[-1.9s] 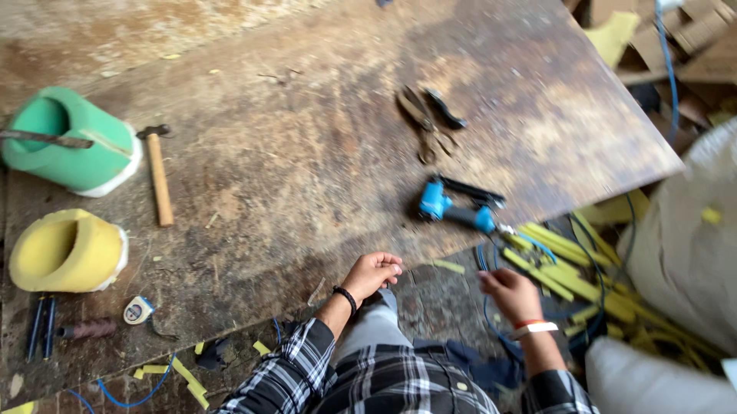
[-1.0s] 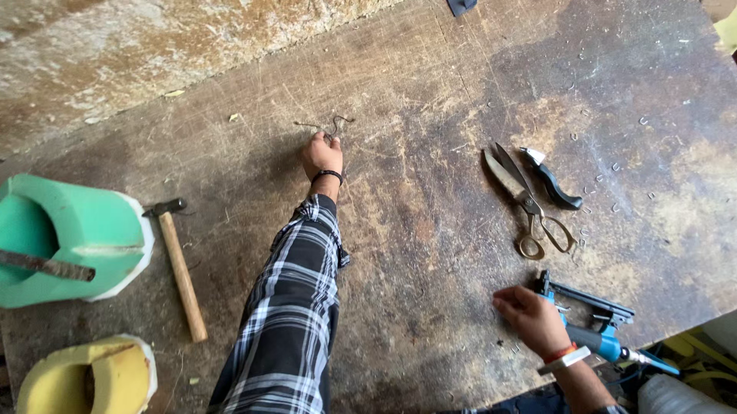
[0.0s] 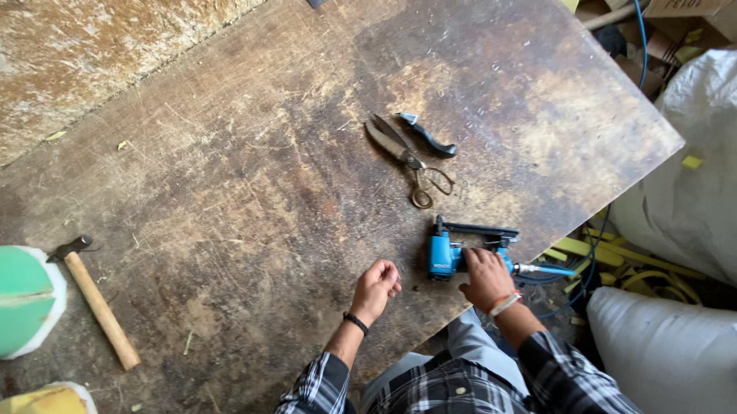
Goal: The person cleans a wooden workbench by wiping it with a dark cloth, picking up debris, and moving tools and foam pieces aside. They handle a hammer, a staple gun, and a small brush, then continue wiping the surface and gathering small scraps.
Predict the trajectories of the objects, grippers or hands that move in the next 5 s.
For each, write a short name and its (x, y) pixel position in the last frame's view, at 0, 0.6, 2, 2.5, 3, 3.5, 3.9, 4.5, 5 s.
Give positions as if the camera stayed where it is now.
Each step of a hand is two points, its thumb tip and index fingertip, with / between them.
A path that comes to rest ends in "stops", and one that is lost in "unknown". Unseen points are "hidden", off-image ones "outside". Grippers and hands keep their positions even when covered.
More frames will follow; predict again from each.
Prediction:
blue pneumatic staple gun: (466, 250) (538, 183) (567, 137) stops
large metal scissors: (409, 160) (409, 160) (365, 150) (238, 270) (169, 303) stops
black-handled utility knife: (427, 136) (427, 136) (427, 136) (427, 136) (427, 136) (405, 121) (332, 148) (178, 278) (178, 278)
small white and blue tape measure: outside outside outside outside outside (184, 341) (177, 346) (163, 335) (148, 355)
left hand: (393, 269)/(396, 274) (453, 259)/(451, 277) outside/(353, 412) outside outside (198, 335)/(178, 325) (189, 343)/(174, 335) (179, 324)/(155, 313) (204, 370)/(205, 357)
right hand: (461, 285)/(465, 249) (529, 210)/(531, 190) (371, 168)/(373, 167) (268, 280)/(270, 268) (267, 273)/(268, 264) (414, 154)/(427, 125) (345, 172)/(350, 162) (353, 385)/(346, 375) outside

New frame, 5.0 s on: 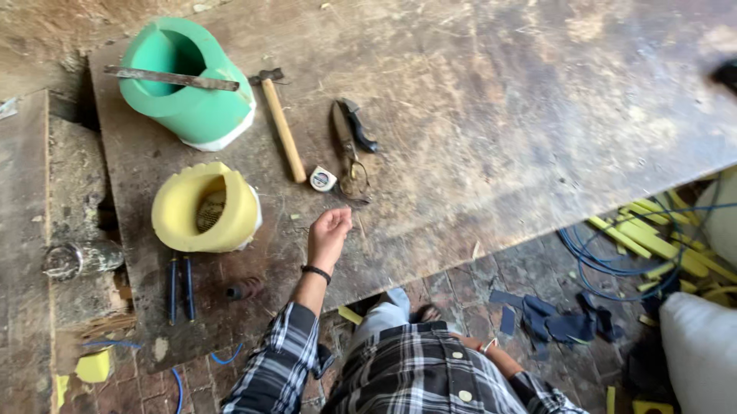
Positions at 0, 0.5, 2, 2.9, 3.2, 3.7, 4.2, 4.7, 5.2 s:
metal glue spray gun: (81, 259) (81, 259) (76, 268) (366, 327) (608, 272) (707, 254) (715, 154) outside outside
left hand: (350, 217)/(349, 209) (361, 297)/(363, 290) (103, 273)/(26, 248) (364, 412)/(292, 322) (400, 380)/(401, 316) (424, 281)/(427, 253) (467, 236)/(465, 213) (519, 199)/(505, 181) (501, 190)/(486, 175)
right hand: (450, 348)/(447, 337) (424, 401)/(424, 392) (285, 390)/(292, 385) (357, 349)/(389, 324) (536, 300)/(566, 292) (627, 264)/(650, 257) (647, 181)/(665, 171) (686, 95)/(700, 89) (717, 20)/outside

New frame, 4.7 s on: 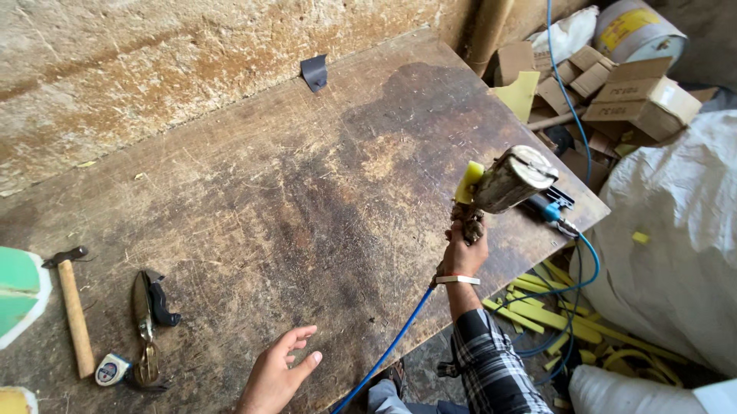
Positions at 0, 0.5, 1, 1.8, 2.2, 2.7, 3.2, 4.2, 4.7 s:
metal glue spray gun: (497, 190) (493, 127) (481, 123) (542, 202) (493, 307) (324, 382) outside outside outside
left hand: (316, 356)/(311, 332) (312, 340)/(304, 321) (321, 324)/(314, 306) (342, 341)/(336, 317) (328, 384)/(324, 356) outside outside outside outside
right hand: (456, 222)/(467, 215) (457, 164)/(473, 151) (449, 164)/(458, 152) (501, 237)/(503, 232) (468, 337)/(472, 324) (327, 405)/(331, 380) outside outside outside

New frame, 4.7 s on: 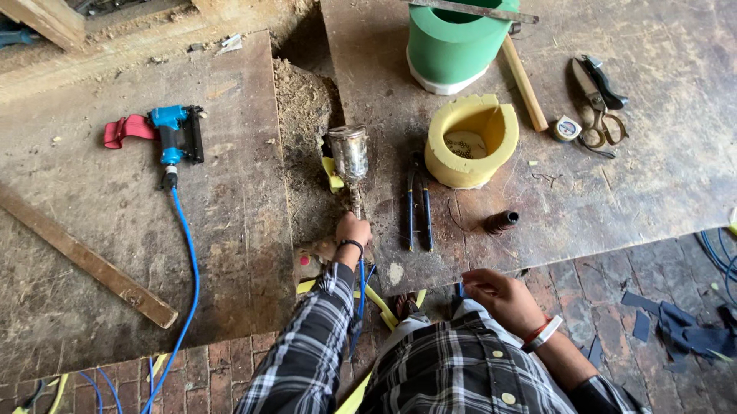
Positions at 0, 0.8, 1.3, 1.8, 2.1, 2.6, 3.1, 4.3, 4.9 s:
metal glue spray gun: (350, 164) (360, 180) (360, 180) hidden hidden hidden hidden hidden hidden
left hand: (363, 222)/(359, 221) (396, 245)/(393, 233) (621, 277)/(622, 275) (735, 304)/(735, 301) outside outside outside outside outside
right hand: (467, 290)/(465, 278) (549, 319)/(543, 305) (731, 365)/(715, 348) outside outside outside outside outside outside

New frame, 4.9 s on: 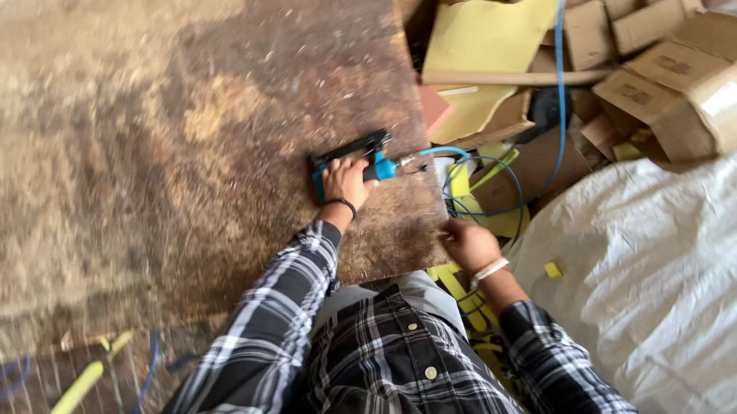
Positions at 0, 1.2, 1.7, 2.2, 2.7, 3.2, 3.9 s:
left hand: (377, 183)/(365, 166) (354, 263)/(360, 263) (304, 254)/(310, 258) (240, 179)/(232, 176) (254, 178)/(250, 179) (322, 130)/(325, 133) (325, 94)/(322, 92)
right hand: (439, 244)/(441, 237) (366, 270)/(366, 266) (354, 215)/(355, 202) (352, 220)/(354, 208) (371, 206)/(373, 203) (401, 134)/(403, 132) (401, 137)/(398, 130)

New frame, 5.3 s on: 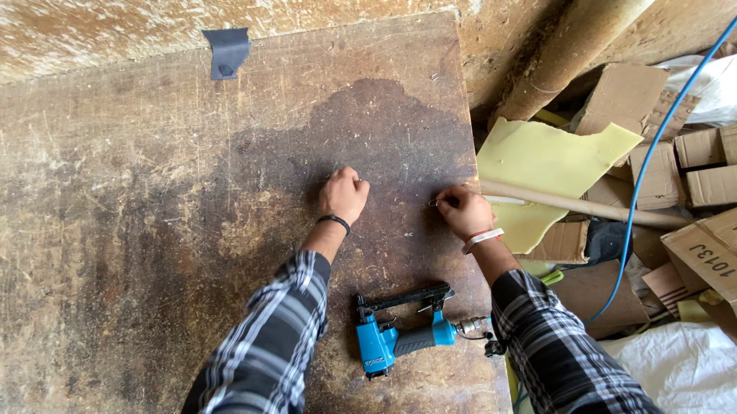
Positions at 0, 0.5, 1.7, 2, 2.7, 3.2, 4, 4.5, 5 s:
left hand: (359, 179)/(356, 183) (396, 197)/(396, 197) (391, 194)/(406, 197) (385, 187)/(395, 192) (378, 174)/(389, 175) (362, 162)/(365, 170) (335, 149)/(332, 156) (340, 151)/(336, 155) (343, 149)/(337, 155)
right hand: (443, 202)/(442, 198) (463, 202)/(459, 204) (391, 216)/(389, 210) (383, 210)/(381, 203) (384, 185)/(381, 174) (386, 159)/(388, 151) (385, 85)/(391, 75) (337, 85)/(341, 81) (344, 46)/(346, 40)

